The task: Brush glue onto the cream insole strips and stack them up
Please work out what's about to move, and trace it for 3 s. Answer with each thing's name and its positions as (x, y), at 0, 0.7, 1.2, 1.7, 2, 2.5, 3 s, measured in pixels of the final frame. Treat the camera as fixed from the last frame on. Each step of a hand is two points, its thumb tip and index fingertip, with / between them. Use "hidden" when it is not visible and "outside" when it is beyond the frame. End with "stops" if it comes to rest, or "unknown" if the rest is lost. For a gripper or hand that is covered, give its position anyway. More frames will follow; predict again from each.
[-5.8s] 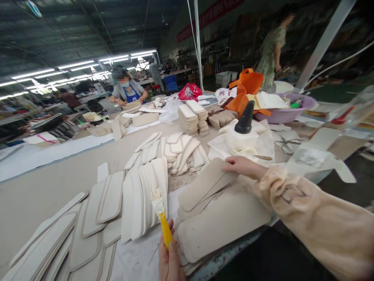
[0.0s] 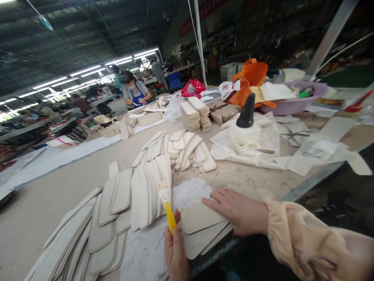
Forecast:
yellow glue brush: (169, 211) (161, 210) (162, 206) (159, 208) (161, 210) stops
small bunch of beige strips: (207, 216) (210, 209) (206, 207) (200, 213) hidden hidden hidden
stack of beige strips: (213, 234) (223, 221) (219, 221) (208, 224) (207, 220) (210, 220) (205, 226)
left hand: (174, 226)/(175, 214) (170, 226)/(173, 224) (170, 225)/(173, 227) (166, 225)/(169, 216) (169, 227)/(169, 216) stops
right hand: (233, 232)/(203, 200) (239, 201)/(234, 168) (235, 191)/(233, 174) (223, 243)/(188, 197) (202, 237)/(192, 206) (238, 220)/(209, 185) (228, 225)/(201, 200)

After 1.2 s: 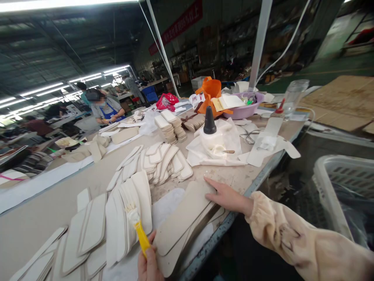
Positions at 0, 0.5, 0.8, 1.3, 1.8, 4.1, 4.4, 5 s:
yellow glue brush: (139, 229) (136, 232) (139, 233) (141, 229) (139, 232) hidden (178, 237) (169, 237)
small bunch of beige strips: (184, 216) (178, 224) hidden hidden hidden hidden hidden hidden
stack of beige strips: (187, 228) (176, 234) (177, 230) (180, 230) (175, 237) (174, 239) stops
left hand: (148, 247)/(154, 248) (144, 248)/(149, 237) stops
right hand: (207, 194)/(206, 178) (201, 249)/(165, 211) (182, 249)/(171, 220) (213, 221)/(184, 193) (204, 229)/(178, 211) unknown

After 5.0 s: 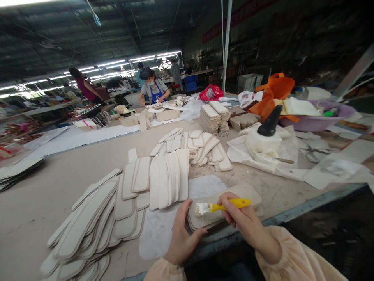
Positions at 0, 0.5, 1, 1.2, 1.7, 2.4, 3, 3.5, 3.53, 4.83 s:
yellow glue brush: (221, 206) (227, 200) (276, 188) (250, 200) (232, 206) (273, 191) (276, 190) (278, 196) (280, 196) (270, 196)
left hand: (202, 228)/(189, 202) (200, 225)/(187, 200) (199, 224)/(185, 199) (201, 226)/(185, 200) (201, 226)/(185, 200) (199, 225)/(186, 200) (201, 229)/(188, 203) (164, 208)/(163, 199) (163, 207)/(163, 199) (165, 202)/(164, 201)
right hand: (223, 199)/(221, 208) (228, 193)/(230, 204) (273, 182)/(271, 188) (253, 192)/(251, 201) (232, 198)/(235, 209) (270, 188)/(267, 193) (280, 185)/(275, 190) (275, 196)/(270, 190) (275, 196)/(270, 190) (267, 196)/(261, 189)

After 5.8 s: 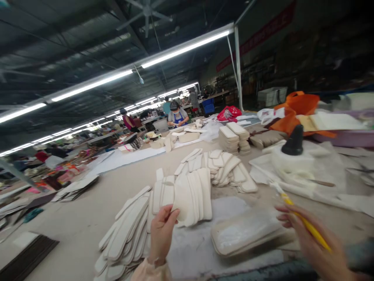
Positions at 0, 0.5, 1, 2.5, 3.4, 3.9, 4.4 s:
yellow glue brush: (298, 217) (309, 215) (290, 215) (299, 214) (297, 214) (264, 224) (294, 214)
cream insole strip: (183, 200) (259, 227) (252, 225) (252, 230) stops
left hand: (176, 211)/(176, 207) (235, 236)/(235, 239) (224, 233)/(219, 221) (223, 238)/(217, 227) (224, 236)/(218, 226) unknown
right hand: (299, 221)/(294, 214) (289, 213)/(304, 212) (271, 215)/(283, 217) (285, 216)/(289, 212) (285, 216)/(285, 211) (258, 243)/(259, 231) (283, 218)/(287, 215)

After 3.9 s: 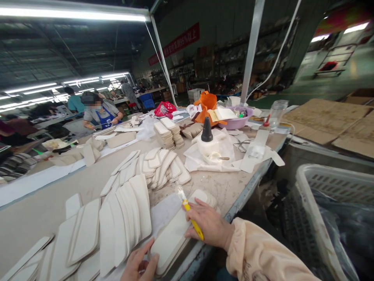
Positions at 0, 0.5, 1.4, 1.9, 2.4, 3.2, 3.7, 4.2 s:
yellow glue brush: (190, 212) (207, 191) (196, 171) (198, 178) (196, 178) (198, 178) stops
beige backing strip: (179, 233) (179, 233) (178, 228) (196, 235) (196, 238) (199, 243) stops
cream insole strip: (178, 230) (178, 228) (177, 225) (194, 233) (196, 236) (199, 241) stops
right hand: (186, 236)/(187, 222) (202, 198)/(204, 194) (187, 181)/(197, 174) (185, 185)/(196, 181) (186, 187)/(195, 183) (188, 186)/(196, 182) stops

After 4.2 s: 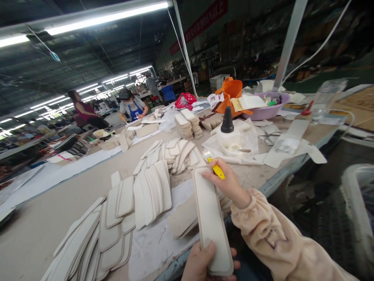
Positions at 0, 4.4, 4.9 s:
yellow glue brush: (215, 167) (248, 146) (245, 152)
beige backing strip: (212, 221) (123, 200) (123, 200)
cream insole strip: (212, 219) (123, 199) (123, 199)
right hand: (205, 173)/(213, 170) (239, 146)/(240, 148) (236, 155)/(237, 153)

